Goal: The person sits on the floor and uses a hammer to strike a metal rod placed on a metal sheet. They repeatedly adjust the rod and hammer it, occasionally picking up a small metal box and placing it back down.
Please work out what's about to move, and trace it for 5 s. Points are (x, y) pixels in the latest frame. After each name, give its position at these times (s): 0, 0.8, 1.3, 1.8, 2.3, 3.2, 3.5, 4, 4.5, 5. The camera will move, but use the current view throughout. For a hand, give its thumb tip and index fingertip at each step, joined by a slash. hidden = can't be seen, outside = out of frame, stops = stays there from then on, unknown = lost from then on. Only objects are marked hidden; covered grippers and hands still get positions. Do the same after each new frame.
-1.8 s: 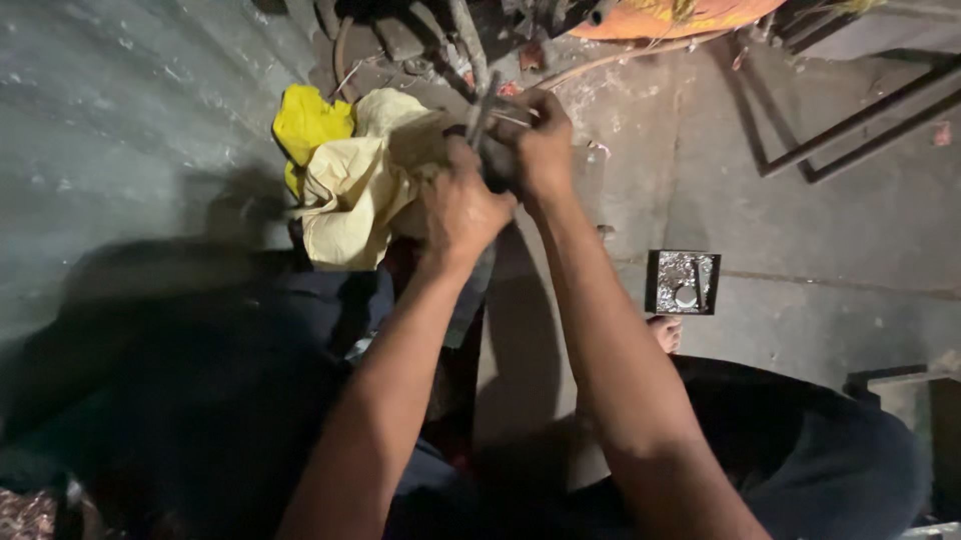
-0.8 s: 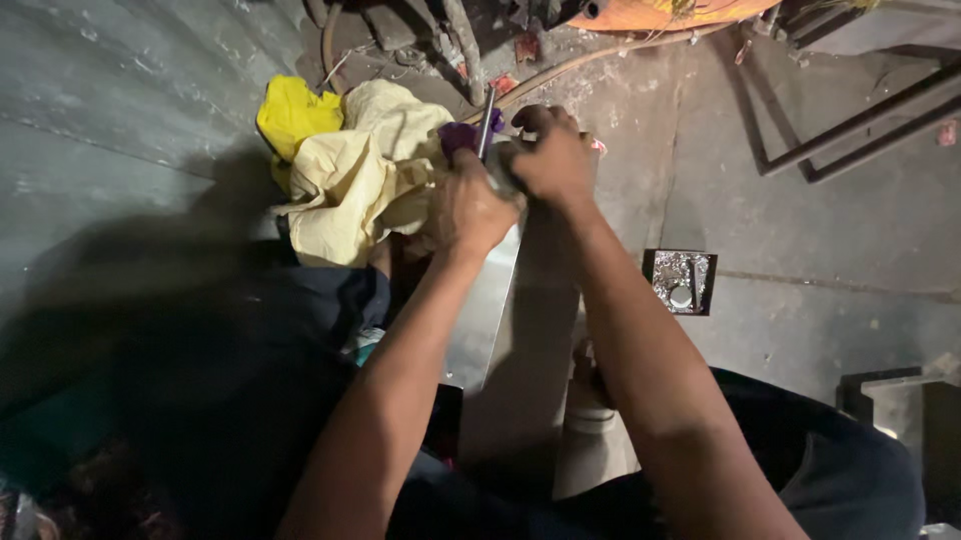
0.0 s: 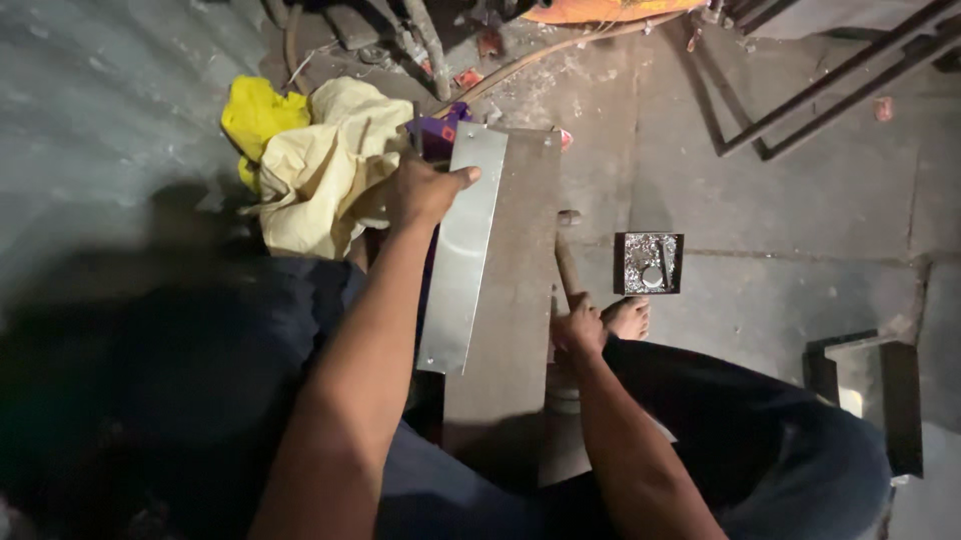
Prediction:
wooden-handled ball-peen hammer: (569, 278) (567, 232) (603, 167) (562, 196) (582, 229) (603, 349) (610, 385) stops
thin metal punch rod: (417, 135) (430, 134) (433, 129) (434, 131) (437, 123) hidden hidden hidden (383, 161) (451, 169)
shiny sheet-metal tray: (459, 249) (470, 250) (472, 249) (471, 249) (465, 236) outside (658, 79) (592, 188) (420, 211) (444, 245)
left hand: (473, 175)/(427, 157) (483, 170)/(441, 161) (485, 168)/(441, 158) (484, 173)/(444, 159) (496, 178)/(435, 152) (402, 56)/outside (530, 247)/(480, 179) (369, 229)/(364, 215) (447, 226)/(374, 196) (476, 230)/(433, 202)
right hand: (554, 304)/(583, 300) (572, 269)/(586, 252) (595, 233)/(607, 230) (567, 261)/(582, 260) (569, 277)/(579, 284) (638, 183)/(577, 180) (853, 51)/(635, 27) (698, 168)/(659, 147) (409, 310)/(407, 305) (428, 313)/(445, 313)

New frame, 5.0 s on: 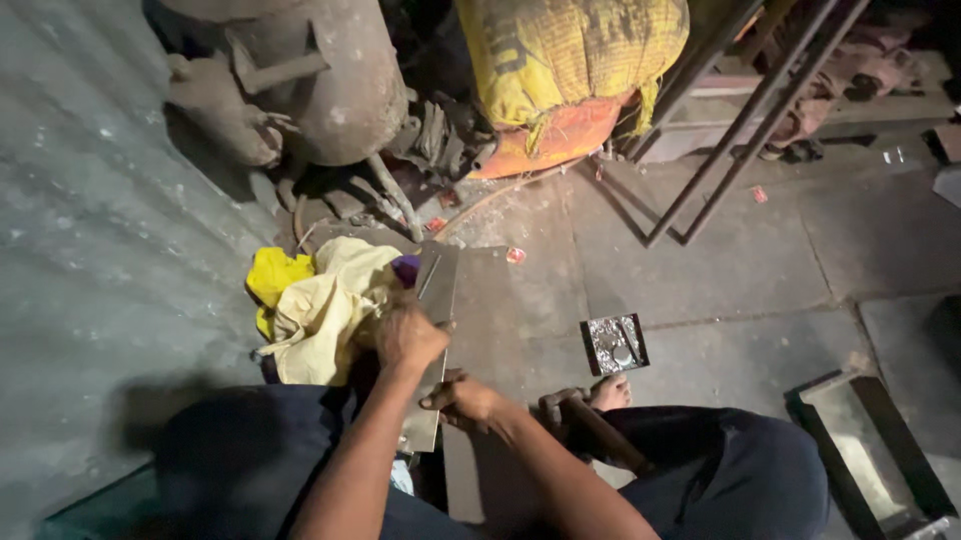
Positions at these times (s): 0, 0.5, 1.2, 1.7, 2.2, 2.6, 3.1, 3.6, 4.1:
thin metal punch rod: (425, 282) (429, 280) (416, 289) (419, 291) (419, 290) (420, 288) (378, 270) (378, 232) (394, 227)
left hand: (453, 324)/(416, 310) (452, 316)/(399, 293) (448, 324)/(401, 303) (442, 328)/(396, 300) (450, 329)/(409, 310) (451, 329)/(411, 314) (387, 271)/(386, 276) (402, 234)/(403, 234) (411, 239)/(405, 240)
right hand: (426, 404)/(441, 401) (451, 380)/(456, 375) (454, 393)/(465, 378) (473, 348)/(478, 345) (473, 349)/(477, 337) (473, 349)/(468, 321) (451, 346)/(442, 305) stops

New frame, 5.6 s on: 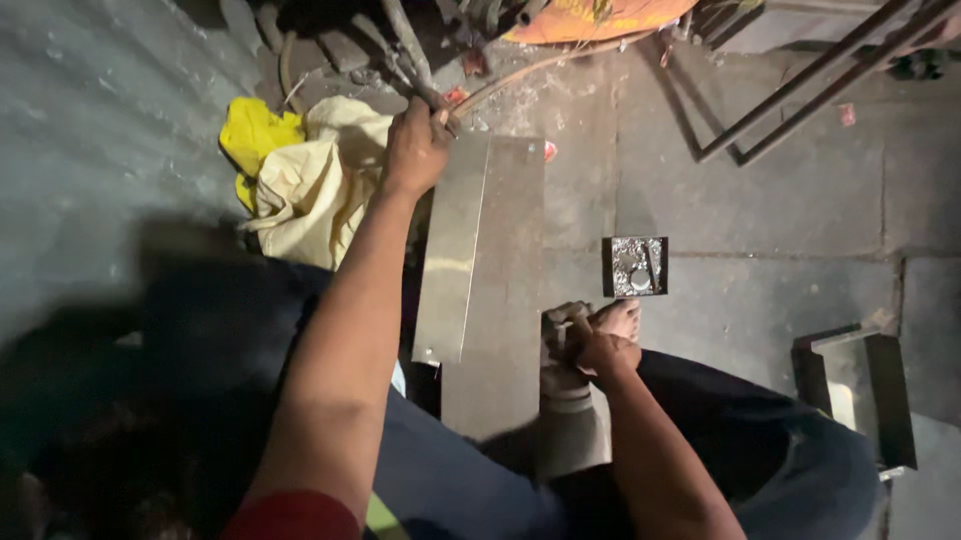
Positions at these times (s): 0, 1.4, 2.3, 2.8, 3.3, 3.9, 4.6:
wooden-handled ball-peen hammer: (592, 345) (618, 201) (587, 195) (492, 424) (489, 407) (623, 307) (599, 194)
thin metal punch rod: (423, 93) (446, 104) (442, 100) (451, 93) (437, 93) (445, 90) (462, 101)
left hand: (445, 107)/(437, 99) (442, 127)/(443, 115) (447, 118)/(447, 107) (455, 113)/(447, 114) (449, 108)/(450, 103) (458, 110)/(451, 111) (459, 122)/(461, 109)
right hand: (570, 344)/(596, 298) (607, 282)/(651, 204) (599, 294)/(620, 196) (597, 506)/(551, 448) (560, 486)/(558, 447) (639, 393)/(645, 313) (602, 289)/(619, 207)

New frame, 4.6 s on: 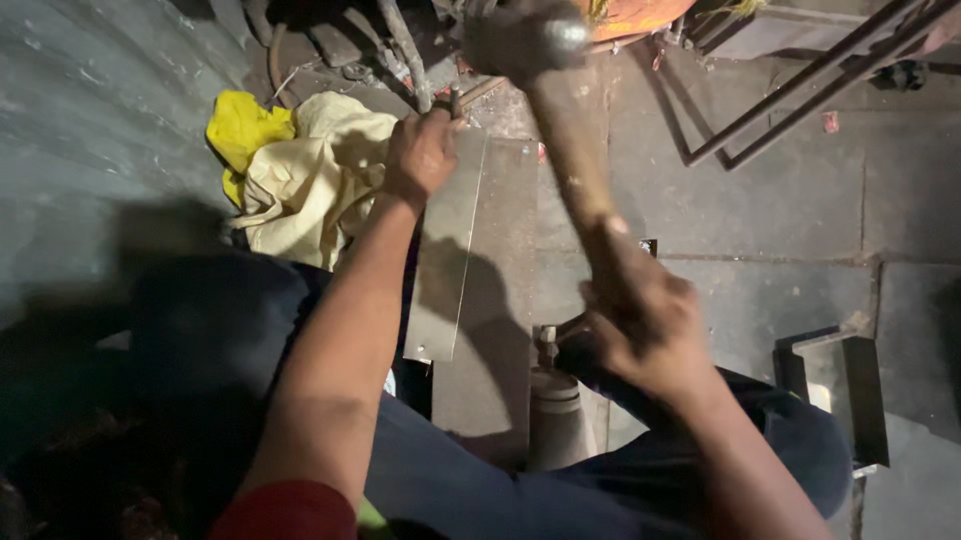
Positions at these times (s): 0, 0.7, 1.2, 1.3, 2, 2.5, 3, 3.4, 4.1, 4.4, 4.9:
wooden-handled ball-peen hammer: (592, 210) (601, 240) (613, 304) (599, 308) (564, 280) (555, 264) stops
thin metal punch rod: (453, 110) (452, 128) (452, 147) (446, 145) (402, 135) (370, 127) (371, 128) (379, 141) (415, 170) (417, 182) (425, 186)
shiny sheet-metal tray: (444, 247) (444, 247) (444, 247) (444, 247) (437, 220) (416, 198) (414, 201) (421, 220) (430, 250) stops
left hand: (450, 131)/(452, 118) (451, 154)/(451, 143) (446, 144)/(445, 132) (446, 140)/(445, 132) (409, 147)/(393, 153) (404, 149)/(376, 155) (400, 157)/(382, 174) (435, 182)/(383, 172) (459, 214)/(403, 184) (465, 220)/(416, 209) (468, 223)/(421, 212)
right hand: (593, 304)/(612, 225) (587, 310)/(609, 235) (584, 326)/(606, 274) (575, 333)/(591, 283) (558, 297)/(569, 294) (622, 249)/(623, 248) (622, 248)/(619, 243) (626, 254)/(630, 252) (462, 163)/(449, 152) (452, 167)/(448, 146) (459, 166)/(455, 152)

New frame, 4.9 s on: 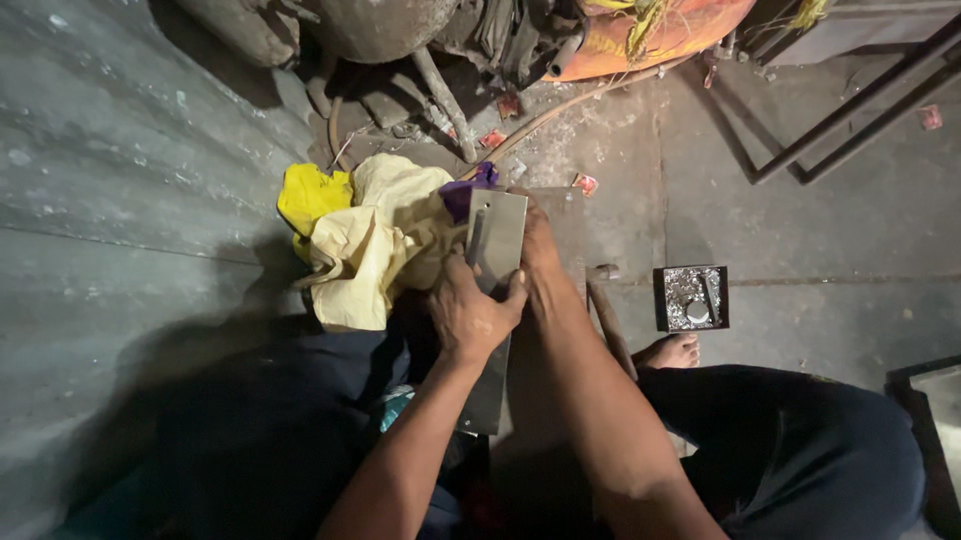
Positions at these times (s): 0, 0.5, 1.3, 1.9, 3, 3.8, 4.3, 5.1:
wooden-handled ball-peen hammer: (611, 328) (611, 328) (611, 328) (611, 328) (650, 270) (700, 150) (628, 290) (566, 341)
thin metal punch rod: (476, 240) (477, 241) (468, 225) (475, 215) (442, 206) (452, 195) (477, 194) (397, 211)
shiny sheet-metal tray: (490, 310) (491, 308) (488, 311) (484, 310) (490, 294) (501, 280) (499, 285) (350, 212)
left hand: (521, 275)/(473, 267) (523, 278)/(470, 261) (512, 275)/(467, 259) (487, 264)/(474, 248) (497, 233)/(474, 231) (507, 220)/(487, 218) (526, 248)/(472, 222) (333, 216)/(277, 212)
right hand: (508, 209)/(503, 197) (507, 203)/(502, 196) (487, 198)/(508, 175) (479, 195)/(506, 174) (650, 289)/(644, 289) (661, 242)/(652, 218) (622, 306)/(626, 316) (634, 292)/(638, 278)

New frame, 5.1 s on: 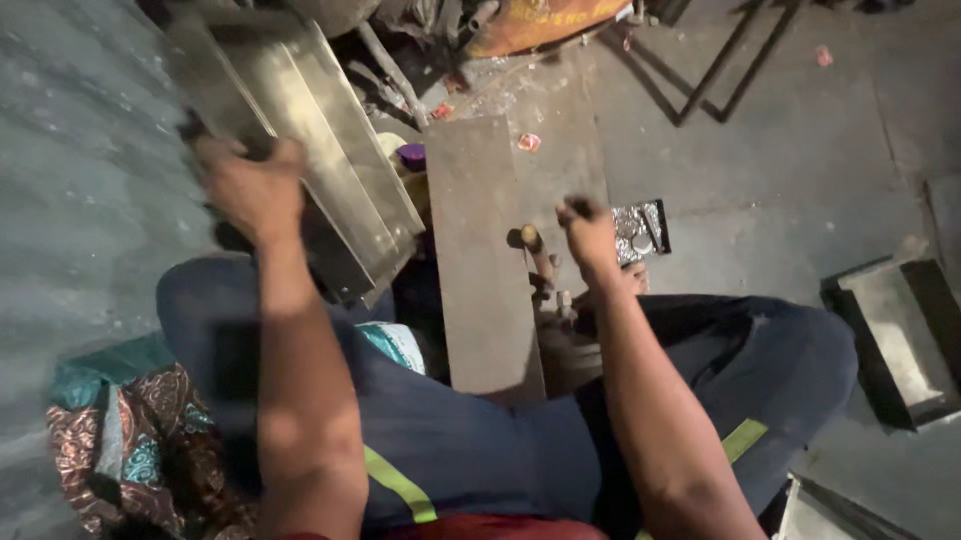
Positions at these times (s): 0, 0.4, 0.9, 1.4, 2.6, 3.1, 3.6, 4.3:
thin metal punch rod: (329, 129) (230, 109) hidden hidden hidden (391, 111) (194, 160) hidden
shiny sheet-metal tray: (300, 150) (379, 151) (859, 240) outside outside hidden hidden hidden
dark-sided sheet-metal tray: (898, 341) (898, 341) (898, 341) (898, 341) (878, 332) (809, 77) (319, 148) (400, 216)
left hand: (283, 147)/(236, 144) (292, 155)/(293, 104) unknown
right hand: (559, 207)/(565, 198) (552, 206)/(533, 170) outside/(925, 302) (833, 505)/(824, 511) (803, 358)/(812, 359) (809, 207)/(833, 185) (447, 246)/(416, 214) (457, 245)/(450, 214)

